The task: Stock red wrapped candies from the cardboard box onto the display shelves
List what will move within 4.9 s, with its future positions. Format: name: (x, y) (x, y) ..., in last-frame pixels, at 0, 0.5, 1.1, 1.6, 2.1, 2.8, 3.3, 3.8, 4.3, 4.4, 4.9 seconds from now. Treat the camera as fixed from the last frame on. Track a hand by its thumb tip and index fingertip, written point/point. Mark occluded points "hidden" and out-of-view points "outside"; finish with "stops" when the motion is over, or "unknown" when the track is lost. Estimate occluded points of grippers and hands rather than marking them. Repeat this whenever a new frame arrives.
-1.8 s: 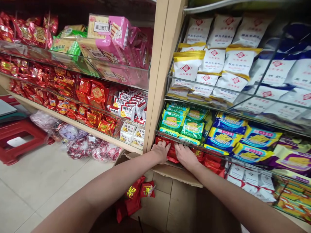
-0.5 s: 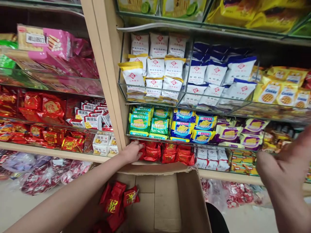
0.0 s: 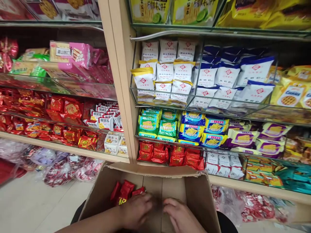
red wrapped candy with gold print: (139, 192) (140, 192) (157, 212) (164, 201) (165, 183) (146, 151) (148, 151) (149, 152) stops
left hand: (146, 221)/(158, 207) (139, 201)/(146, 196) (159, 202)/(156, 205) (160, 185)/(157, 203) (161, 185)/(162, 179) (147, 151)/(147, 150) (145, 141)/(145, 139) (143, 140)/(144, 139) (138, 138)/(140, 136) stops
right hand: (173, 216)/(162, 217) (174, 224)/(168, 230) outside/(156, 204) (168, 209)/(166, 198) (169, 187)/(171, 181) (182, 181)/(180, 178) (182, 181)/(180, 178) (183, 182)/(182, 178) stops

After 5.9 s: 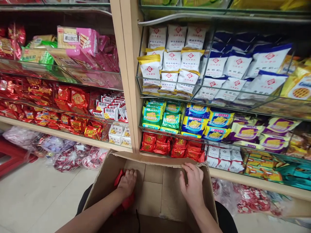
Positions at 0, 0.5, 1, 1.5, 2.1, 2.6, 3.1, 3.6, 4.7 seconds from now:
red wrapped candy with gold print: (124, 184) (144, 188) (166, 165) (167, 165) (169, 162) (165, 143) (163, 141) hidden hidden
left hand: (132, 182)/(137, 171) (148, 187)/(141, 187) (162, 164)/(160, 156) (159, 159)/(161, 155) (171, 169)/(165, 158) (164, 140)/(163, 138) (158, 133)/(158, 133) (151, 132)/(156, 129) (151, 130)/(158, 125)
right hand: (183, 173)/(182, 166) (172, 181)/(170, 174) (175, 167)/(173, 166) (174, 180)/(169, 175) (175, 167)/(177, 167) (182, 163)/(182, 164) stops

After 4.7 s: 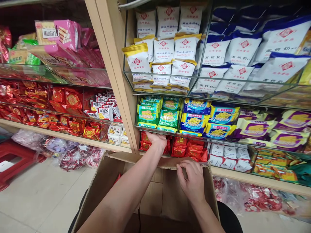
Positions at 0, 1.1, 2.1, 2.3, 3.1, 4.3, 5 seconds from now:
red wrapped candy with gold print: hidden hidden hidden (128, 193) (151, 179) (166, 145) (172, 150)
right hand: (180, 167)/(180, 167) (179, 167)/(179, 168) (177, 167)/(177, 168) (159, 188)/(158, 180) (161, 192)/(155, 192) (170, 150)/(168, 143) (174, 148)/(172, 146)

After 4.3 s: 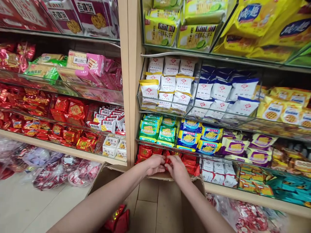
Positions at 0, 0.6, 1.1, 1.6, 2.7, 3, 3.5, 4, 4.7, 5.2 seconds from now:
red wrapped candy with gold print: (168, 159) (171, 164) (178, 166) (177, 165) (177, 162) (169, 161) (167, 157) (169, 160) hidden hidden
red wrapped candy with gold print: (122, 222) (122, 222) (122, 222) (122, 222) (122, 222) (122, 222) (122, 222) (122, 222) (122, 222) (124, 232)
left hand: (169, 163)/(169, 161) (168, 153)/(169, 155) (174, 150)/(175, 151) (176, 154)/(176, 153) (168, 167)/(174, 164) (156, 175)/(156, 175) (154, 177)/(156, 177) (154, 177)/(156, 177) (154, 178)/(157, 176) outside/(133, 220)
right hand: (169, 165)/(167, 158) (173, 163)/(170, 161) (181, 168)/(178, 164) (180, 168)/(178, 164) (180, 166)/(176, 162) (171, 163)/(168, 159) (168, 157)/(167, 158) (170, 162)/(164, 160) (170, 163)/(162, 156) (170, 172)/(169, 171)

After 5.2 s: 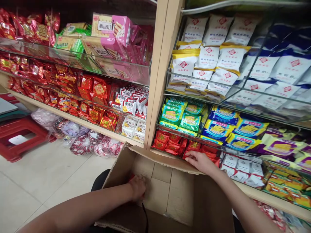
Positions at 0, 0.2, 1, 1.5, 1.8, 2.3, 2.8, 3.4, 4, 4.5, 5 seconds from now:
red wrapped candy with gold print: (138, 197) (137, 194) (165, 192) (179, 160) (179, 165) (174, 162) (177, 148) (180, 145) (182, 142) stops
left hand: (143, 201)/(147, 190) (141, 190)/(145, 190) (164, 193)/(166, 182) (170, 155)/(170, 154) (174, 164)/(173, 157) (172, 163)/(165, 148) (178, 158)/(174, 148) (184, 141)/(181, 144) (184, 146)/(179, 147) (187, 148)/(185, 145) (185, 152)/(184, 145)
right hand: (187, 157)/(185, 156) (187, 159)/(184, 158) (189, 154)/(185, 153) (184, 169)/(183, 161) (184, 177)/(183, 168) (182, 169)/(188, 160) (184, 154)/(184, 144) (194, 158)/(190, 158) stops

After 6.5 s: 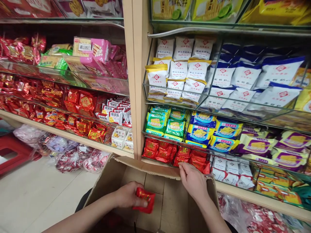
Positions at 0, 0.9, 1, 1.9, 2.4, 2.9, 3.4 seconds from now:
red wrapped candy with gold print: (144, 200) (176, 180) (178, 174) (182, 174) (186, 167) (175, 156) (162, 152)
left hand: (148, 205)/(143, 201) (144, 191)/(146, 190) unknown
right hand: (182, 167)/(179, 166) (183, 178)/(184, 177) (186, 174)/(188, 173) (192, 174)/(194, 172) (195, 166)/(198, 165) (181, 153)/(182, 154) (175, 156)/(174, 157)

